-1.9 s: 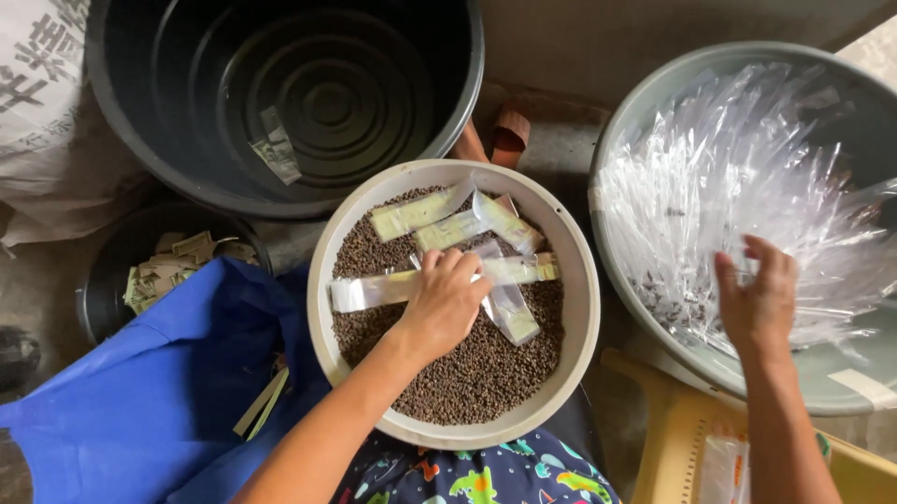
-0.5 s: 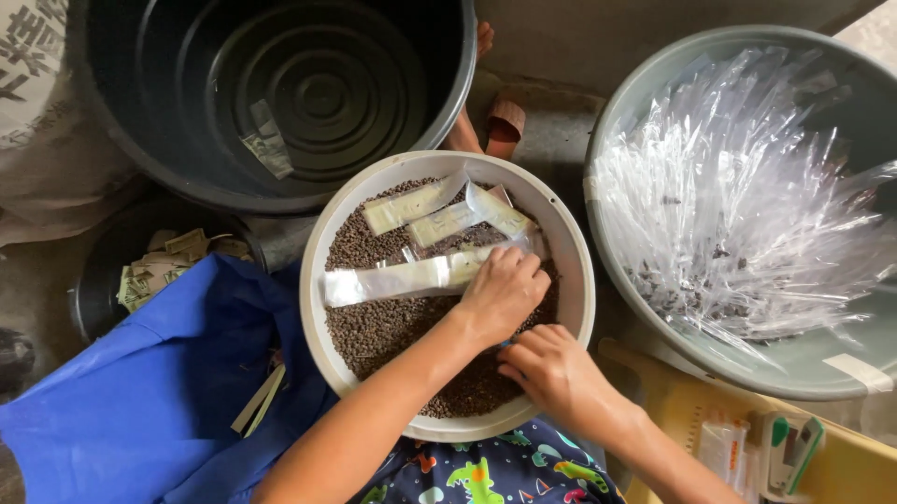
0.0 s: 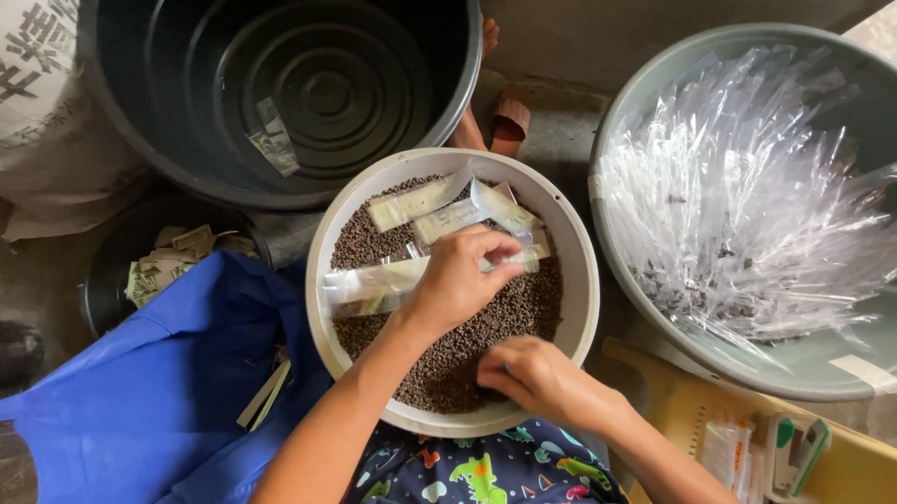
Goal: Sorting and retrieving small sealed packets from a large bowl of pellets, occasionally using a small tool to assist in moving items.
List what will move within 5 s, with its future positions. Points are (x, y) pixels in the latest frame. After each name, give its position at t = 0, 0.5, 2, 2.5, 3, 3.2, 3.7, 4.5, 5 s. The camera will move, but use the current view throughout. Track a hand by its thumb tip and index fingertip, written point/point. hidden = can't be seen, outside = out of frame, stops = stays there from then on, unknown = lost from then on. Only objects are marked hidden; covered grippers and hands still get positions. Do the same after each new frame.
small blue scoop: hidden hidden (503, 287) (525, 274) (541, 259) (549, 252) (540, 271) (513, 260) (524, 270)
clear plastic sleeve: (491, 262) hidden (519, 326) (477, 351) (480, 338) (485, 271) (513, 288) (474, 307) (475, 329)
left hand: (517, 270)/(521, 250) (542, 338)/(557, 324) (524, 343)/(504, 329) (498, 357)/(469, 338) (508, 303)/(490, 276) (492, 276)/(481, 254) (455, 257)/(446, 218) (480, 355)/(449, 341) (491, 351)/(470, 332)
right hand: (486, 381)/(489, 379) (499, 329)/(487, 314) (499, 299)/(489, 303) (533, 249)/(521, 266) (543, 281)/(523, 268) (530, 260)/(506, 251) (504, 281)/(504, 277) (498, 283)/(488, 267) (535, 240)/(522, 259)

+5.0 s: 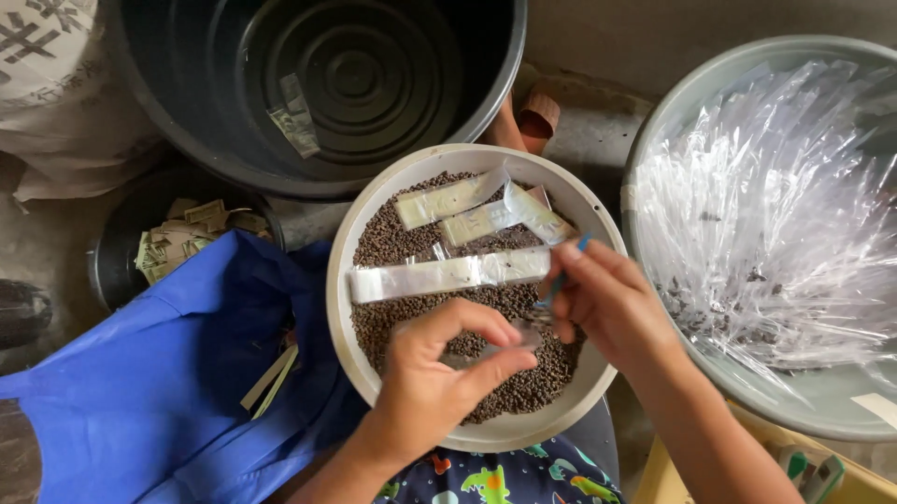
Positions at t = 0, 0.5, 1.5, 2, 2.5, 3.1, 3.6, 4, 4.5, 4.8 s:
small blue scoop: (559, 280) (647, 264) (553, 386) hidden hidden (748, 291) (579, 310) (505, 300) (591, 297) hidden
clear plastic sleeve: (516, 343) (532, 309) (507, 345) (506, 288) (535, 304) (755, 255) hidden hidden hidden hidden
clear plastic sleeve: hidden hidden hidden hidden hidden hidden (565, 262) (483, 342) (519, 343) (498, 315)
left hand: (530, 367)/(510, 346) (549, 329)/(540, 302) (497, 277)/(505, 247) (508, 291)/(518, 271) (539, 299)/(542, 303) (556, 261)/(563, 268) (561, 272)/(569, 258) (515, 374)/(425, 321) (541, 371)/(522, 323) (514, 316)/(498, 287)
right hand: (573, 250)/(557, 268) (674, 253)/(645, 251) (525, 386)/(508, 378) (513, 320)/(509, 315) (544, 296)/(536, 264) (730, 280)/(735, 284) (599, 290)/(583, 251) (498, 317)/(487, 317) (615, 263)/(592, 279) (508, 343)/(497, 300)

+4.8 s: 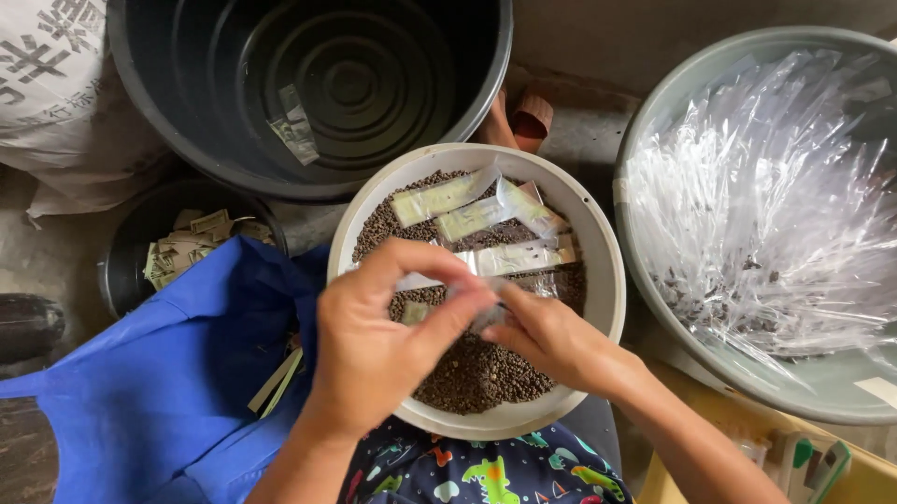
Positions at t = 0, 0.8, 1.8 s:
clear plastic sleeve: (479, 305) (500, 343) (506, 303)
left hand: (488, 302)/(469, 274) (490, 291)/(490, 272) (503, 332)/(511, 311)
right hand: (495, 334)/(482, 293) (509, 365)/(500, 363) (522, 306)/(520, 318)

